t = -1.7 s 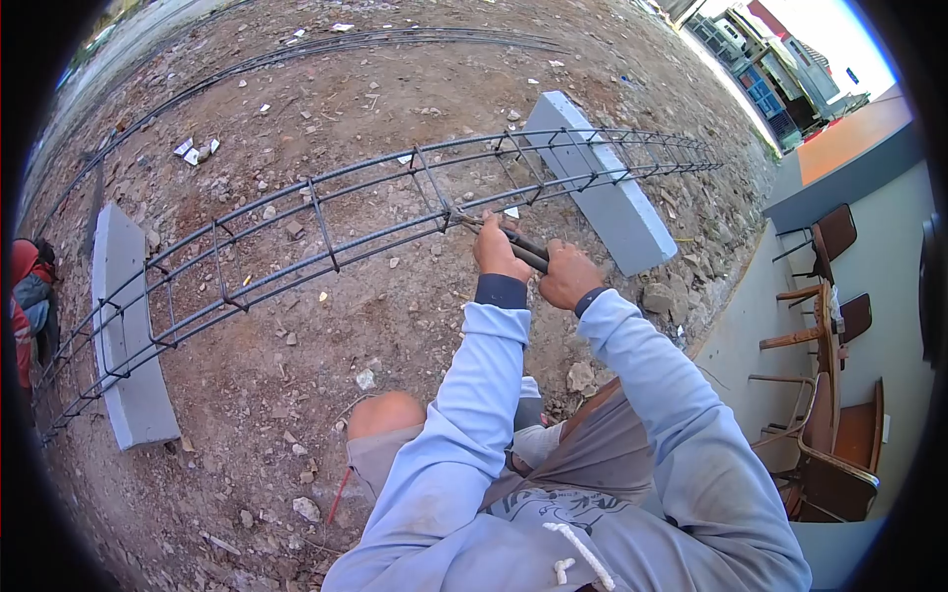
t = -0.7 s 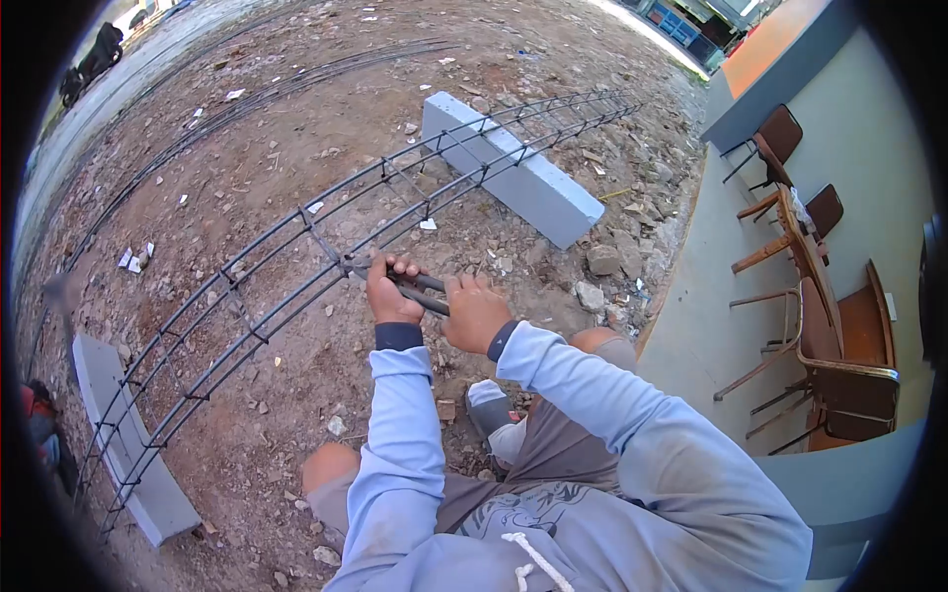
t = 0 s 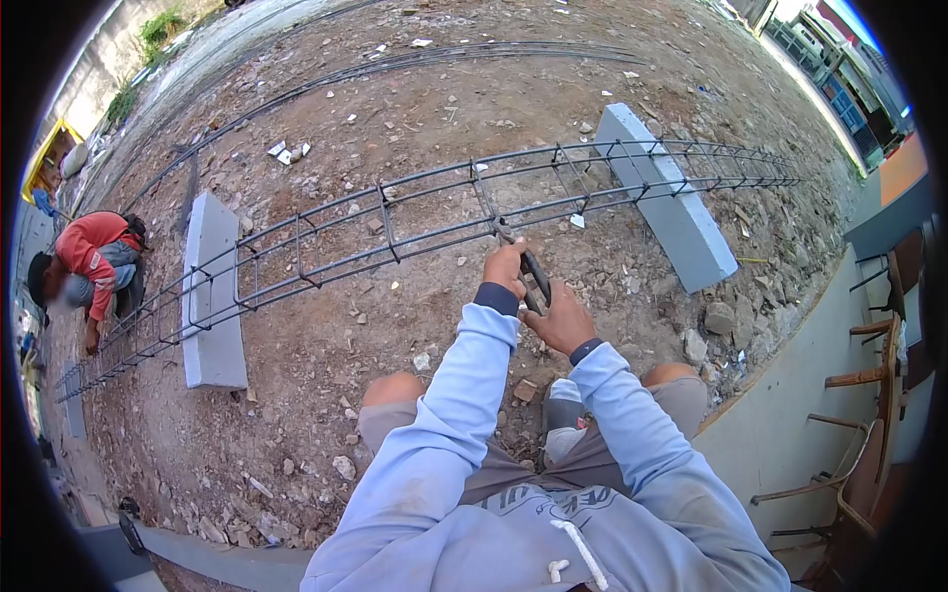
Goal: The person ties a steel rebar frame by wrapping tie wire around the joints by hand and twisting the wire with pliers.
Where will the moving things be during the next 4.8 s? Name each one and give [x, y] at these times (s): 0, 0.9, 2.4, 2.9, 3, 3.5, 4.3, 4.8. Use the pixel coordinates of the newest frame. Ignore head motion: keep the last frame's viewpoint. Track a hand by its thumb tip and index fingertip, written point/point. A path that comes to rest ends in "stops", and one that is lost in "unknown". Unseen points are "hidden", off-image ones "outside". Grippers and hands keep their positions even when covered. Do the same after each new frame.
dark metal pliers: [530, 275] [521, 312] [477, 345] stops
thin tie wire: [571, 367] [480, 327] [394, 252] stops
left hand: [520, 235]/[525, 245] [455, 265]/[454, 268] [389, 218]/[382, 222] [382, 239]/[383, 245] [380, 250]/[383, 252] [382, 259]/[389, 258] [387, 250]/[390, 254] [376, 241]/[384, 250]
right hand: [532, 313]/[552, 288] [514, 309]/[509, 316] [401, 256]/[397, 257] [392, 252]/[399, 260] [393, 252]/[400, 260] [391, 242]/[391, 257] stops

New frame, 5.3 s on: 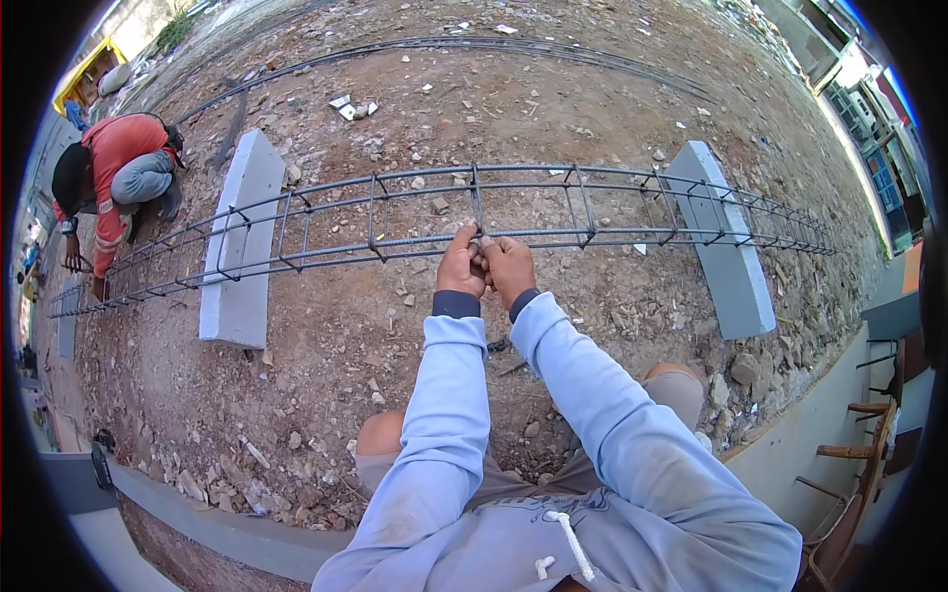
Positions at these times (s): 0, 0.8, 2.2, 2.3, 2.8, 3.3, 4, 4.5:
dark metal pliers: [505, 351] [505, 351] [518, 352] [515, 354] [513, 353] [527, 332] [550, 291] [522, 283]
thin tie wire: [478, 246] [472, 264] [506, 360] [511, 359] [515, 362] [521, 386] [485, 252] [483, 255]
left hand: [472, 226]/[472, 240] [477, 230]/[477, 230] [477, 246]/[486, 250] [477, 247]/[486, 249] [478, 239]/[486, 248] stops
right hand: [486, 238]/[484, 256] [476, 261]/[484, 258] [529, 341]/[538, 356] [529, 339]/[544, 355] [525, 335]/[560, 346] [537, 317]/[524, 327] [555, 323]/[542, 311] [531, 318]/[518, 303]

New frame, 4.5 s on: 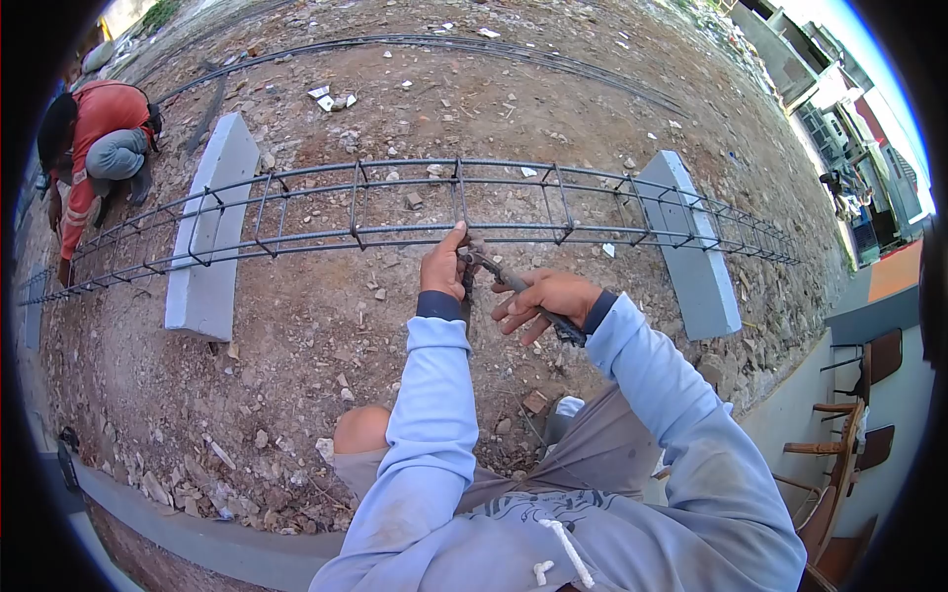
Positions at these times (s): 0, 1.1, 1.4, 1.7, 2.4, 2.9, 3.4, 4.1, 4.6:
dark metal pliers: [501, 277] [507, 264] [499, 263] [498, 257] [499, 275] [509, 282] [516, 282] [521, 281] [533, 254]
left hand: [457, 225]/[466, 234] [467, 253]/[491, 257] [472, 261]/[488, 257] [484, 261]/[499, 257] [487, 241]/[500, 249] [499, 246]/[510, 254] [496, 239]/[509, 245] [495, 237]/[514, 247] [485, 230]/[522, 230]
right hand: [515, 307]/[499, 294] [519, 270]/[527, 280] [513, 264]/[522, 277] [510, 258]/[517, 267] [503, 277]/[511, 276] [516, 336]/[543, 278] [547, 325]/[557, 283] [549, 325]/[555, 282] [556, 264]/[559, 278]

